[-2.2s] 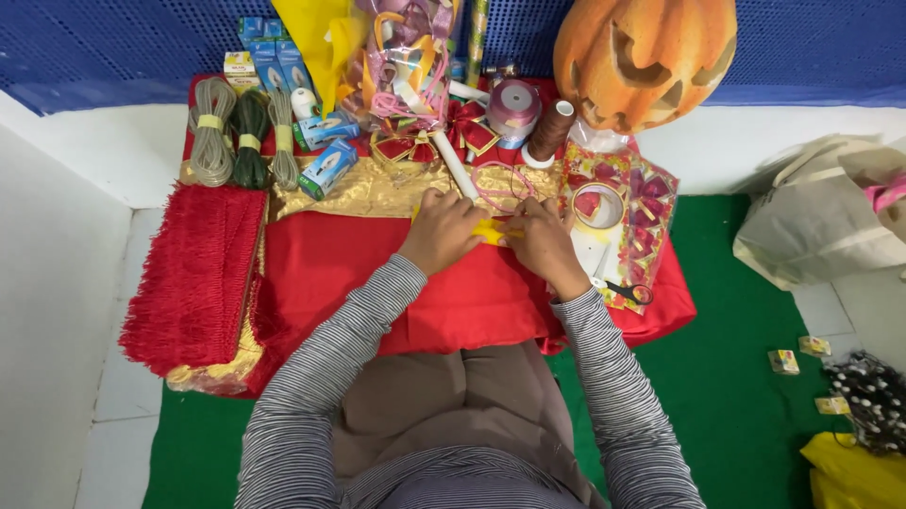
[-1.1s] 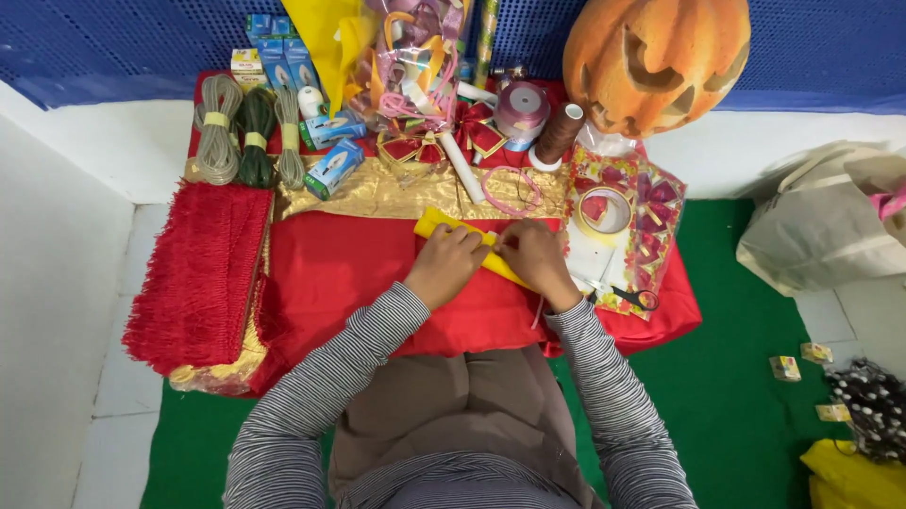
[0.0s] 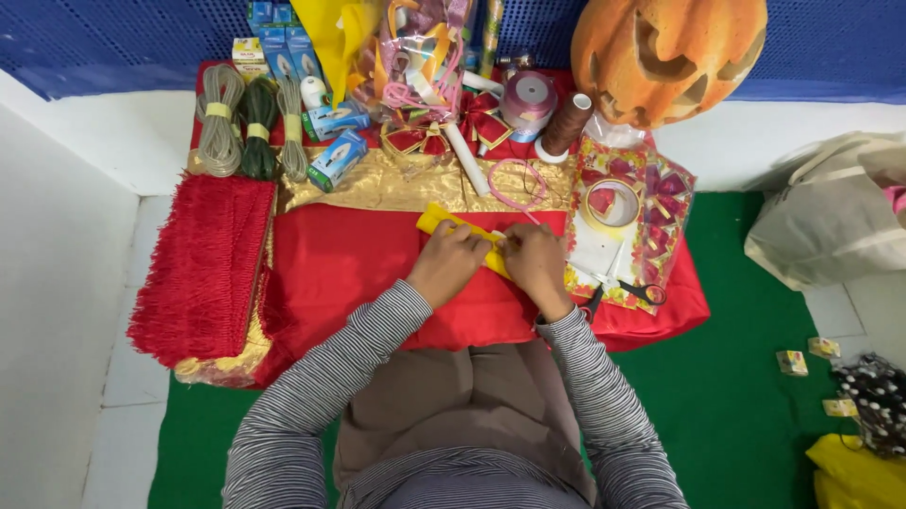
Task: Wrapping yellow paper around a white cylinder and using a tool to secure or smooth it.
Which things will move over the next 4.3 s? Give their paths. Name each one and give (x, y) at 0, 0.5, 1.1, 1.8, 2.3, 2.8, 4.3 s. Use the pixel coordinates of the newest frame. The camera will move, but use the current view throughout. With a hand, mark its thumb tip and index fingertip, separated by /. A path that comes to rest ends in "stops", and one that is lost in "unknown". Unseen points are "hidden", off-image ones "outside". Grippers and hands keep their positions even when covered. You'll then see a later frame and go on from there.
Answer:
left hand: (486, 258)/(485, 246) (488, 258)/(485, 249) (485, 261)/(482, 224) (480, 251)/(478, 249) (486, 246)/(479, 232) (490, 245)/(477, 236) (483, 254)/(482, 241)
right hand: (503, 245)/(503, 239) (496, 247)/(499, 245) (495, 258)/(494, 253) (498, 260)/(495, 257) (501, 246)/(498, 242) (500, 249)/(497, 247) (499, 264)/(498, 258)

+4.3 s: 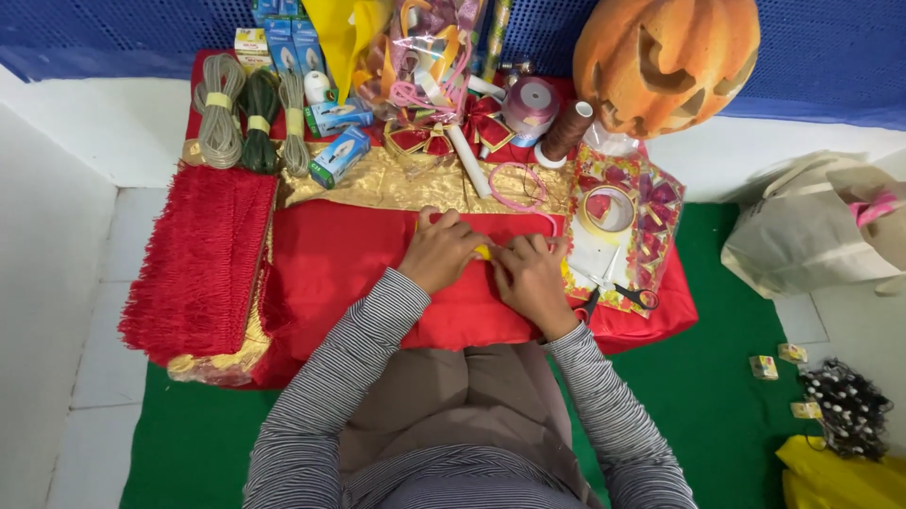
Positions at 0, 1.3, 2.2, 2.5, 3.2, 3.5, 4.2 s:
yellow paper-wrapped tube: (490, 252) (490, 257) (534, 277) (528, 279) (546, 278) (544, 276) (539, 278)
left hand: (481, 256)/(480, 244) (475, 255)/(479, 249) (516, 318)/(502, 293) (516, 322)/(497, 303) (527, 338)/(502, 325) (523, 336)/(501, 335) (524, 342)/(512, 354)
right hand: (497, 266)/(496, 260) (555, 285)/(548, 259) (521, 303)/(512, 293) (507, 308)/(503, 294) (528, 301)/(519, 287) (524, 301)/(515, 294) (528, 310)/(520, 294)

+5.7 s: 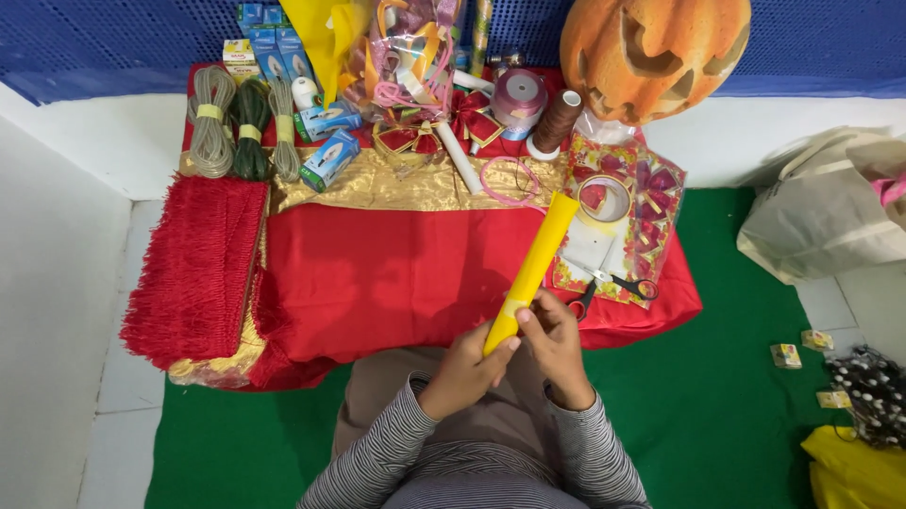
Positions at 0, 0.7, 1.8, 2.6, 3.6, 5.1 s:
yellow paper-wrapped tube: (529, 276) (536, 295) (536, 305) (537, 316) (500, 306) (536, 338)
left hand: (516, 337)/(510, 351) (513, 349)/(490, 349) (511, 362)/(490, 353) (535, 336)/(535, 304) (543, 318)/(514, 286) (538, 350)/(542, 357)
right hand: (519, 308)/(509, 297) (523, 299)/(528, 279) (571, 266)/(564, 252) (540, 332)/(538, 301) (557, 306)/(571, 298) (575, 355)/(628, 340)

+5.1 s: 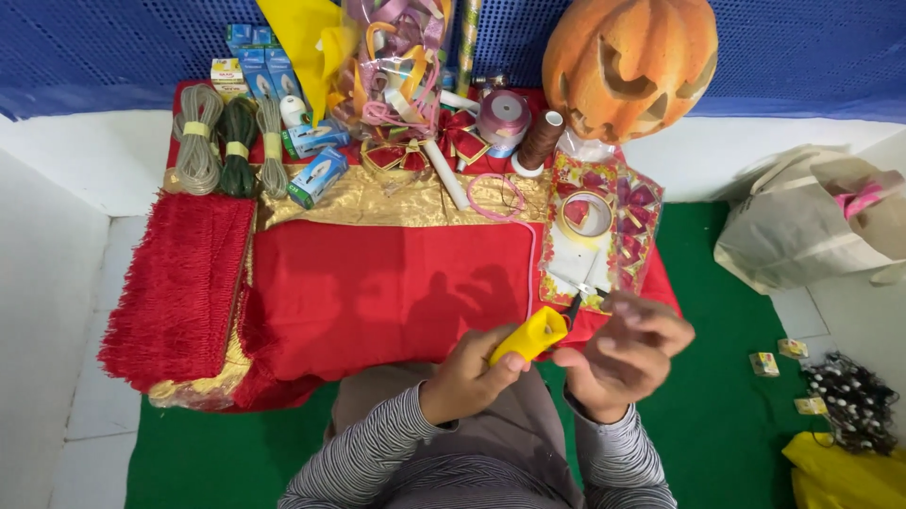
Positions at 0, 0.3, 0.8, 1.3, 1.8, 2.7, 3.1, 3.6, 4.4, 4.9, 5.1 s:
yellow paper-wrapped tube: (521, 344) (524, 350) (523, 355) (507, 374) (493, 371) (515, 334) (516, 351) (521, 374) (519, 370) (515, 366) (522, 379)
left hand: (523, 355)/(528, 363) (524, 365)/(524, 360) (525, 369)/(532, 375) (515, 387)/(533, 356) (502, 361)/(518, 384) (515, 347)/(512, 313) (514, 360)/(521, 326) (524, 383)/(531, 347) (529, 385)/(522, 345) (521, 374)/(522, 339) (533, 387)/(537, 353)
right hand: (558, 359)/(608, 342) (554, 357)/(581, 341) (556, 365)/(562, 348) (548, 386)/(536, 365) (538, 363)/(529, 342) (544, 344)/(561, 321) (543, 365)/(542, 338) (560, 386)/(543, 368) (558, 379)/(574, 364) (557, 363)/(543, 360) (568, 387)/(546, 375)

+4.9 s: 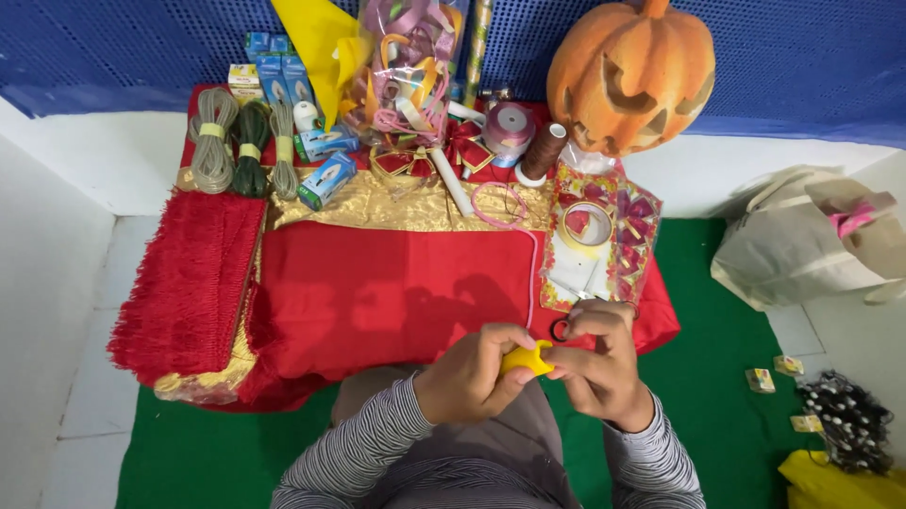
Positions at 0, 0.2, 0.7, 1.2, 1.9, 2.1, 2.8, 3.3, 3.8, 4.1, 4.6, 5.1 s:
yellow paper-wrapped tube: (518, 365) (525, 378) (521, 363) (492, 352) (504, 371) (492, 362) (489, 349) (555, 269) (472, 292) (490, 295) (470, 275) (456, 286)
left hand: (524, 374)/(525, 339) (536, 386)/(540, 353) (513, 367)/(545, 374) (491, 356)/(498, 373) (505, 390)/(493, 367) (496, 383)/(484, 353) (431, 368)/(421, 346) (407, 335)/(368, 284) (505, 331)/(478, 287) (501, 315)/(499, 289) (454, 251)/(461, 251) (441, 270)/(446, 269)
right hand: (560, 363)/(546, 360) (571, 384)/(548, 375) (595, 327)/(577, 314) (644, 297)/(652, 283) (609, 298)/(610, 263) (566, 341)/(546, 300) (557, 338)/(546, 329) (608, 314)/(592, 296) (507, 355)/(502, 341) (487, 373)/(490, 343) (536, 363)/(544, 329) (511, 361)/(508, 346)

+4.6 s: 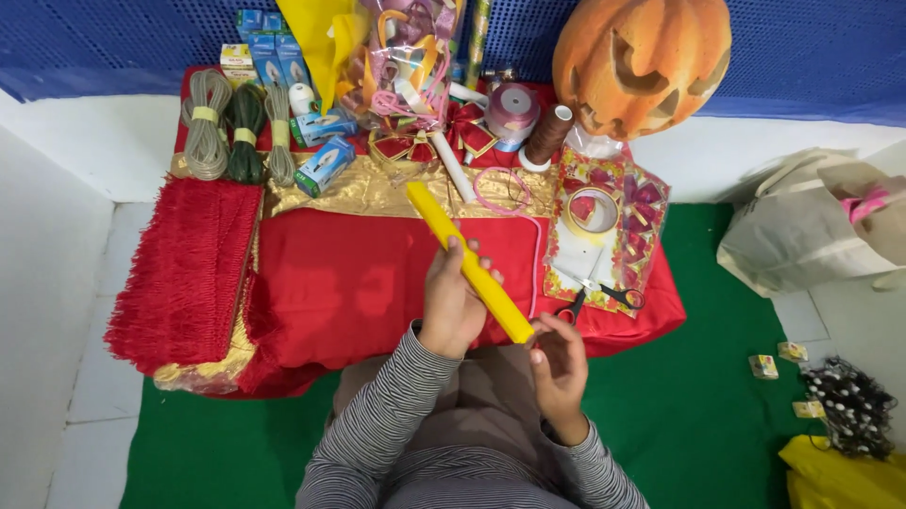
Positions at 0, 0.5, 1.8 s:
yellow paper-wrapped tube: (470, 263) (456, 274) (424, 307)
left hand: (454, 238)/(462, 238) (441, 258)/(445, 257) (407, 296)/(410, 264)
right hand: (537, 352)/(546, 318) (512, 351)/(509, 335) (490, 366)/(476, 370)

